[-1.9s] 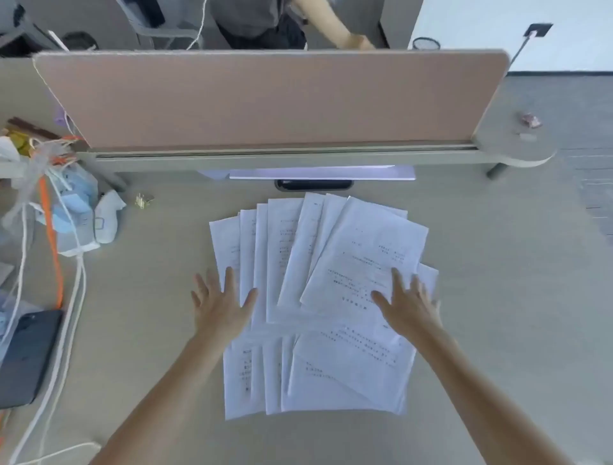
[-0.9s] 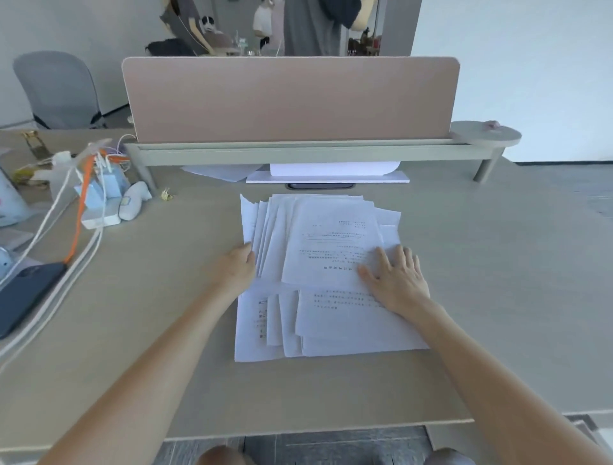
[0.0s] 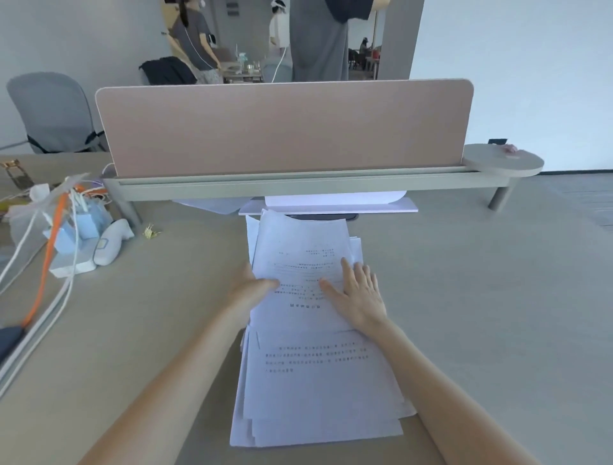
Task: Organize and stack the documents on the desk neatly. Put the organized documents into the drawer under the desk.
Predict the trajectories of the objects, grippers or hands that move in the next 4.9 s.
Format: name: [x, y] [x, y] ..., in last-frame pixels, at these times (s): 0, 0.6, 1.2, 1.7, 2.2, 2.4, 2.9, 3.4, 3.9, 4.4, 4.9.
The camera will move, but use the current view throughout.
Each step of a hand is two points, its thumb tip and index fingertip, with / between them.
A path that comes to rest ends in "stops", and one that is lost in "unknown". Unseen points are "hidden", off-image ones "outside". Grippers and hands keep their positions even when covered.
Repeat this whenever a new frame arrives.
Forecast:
stack of white printed documents: [311, 321] [306, 292] [297, 172] [300, 235] [302, 251] [301, 251] [305, 246] [308, 237] [307, 226] [316, 247] [394, 332]
left hand: [282, 281]/[267, 267] [274, 257]/[278, 250] [246, 182]/[242, 158] [268, 217]/[260, 202] [272, 246]/[270, 238] [279, 253]/[273, 244] [283, 256]/[280, 250] [284, 259]/[280, 252] [287, 259]/[286, 254] [292, 254]/[297, 260] [352, 308]/[359, 311]
right hand: [323, 277]/[345, 256] [342, 259]/[343, 255] [362, 184]/[359, 165] [351, 199]/[354, 182] [363, 153]/[364, 99] [356, 165]/[351, 126] [355, 197]/[355, 184] [355, 236]/[356, 215] [351, 252]/[351, 252] [360, 259]/[357, 258] [453, 340]/[444, 338]

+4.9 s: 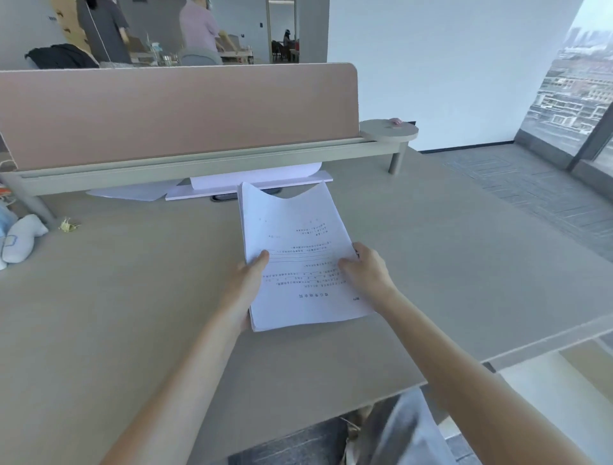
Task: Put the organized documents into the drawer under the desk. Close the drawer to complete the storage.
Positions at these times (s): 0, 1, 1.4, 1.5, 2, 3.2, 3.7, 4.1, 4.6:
stack of white printed documents: [299, 259] outside outside outside outside outside outside outside hidden
light grey desk drawer: [560, 403] [560, 403] [560, 403] [560, 403] [560, 403] outside outside outside [580, 386]
left hand: [269, 251]/[277, 255] outside outside outside outside outside [541, 348]/[564, 302] [528, 335]/[573, 300] [532, 336]/[575, 299]
right hand: [349, 264]/[343, 264] outside outside outside outside outside outside outside [571, 386]/outside

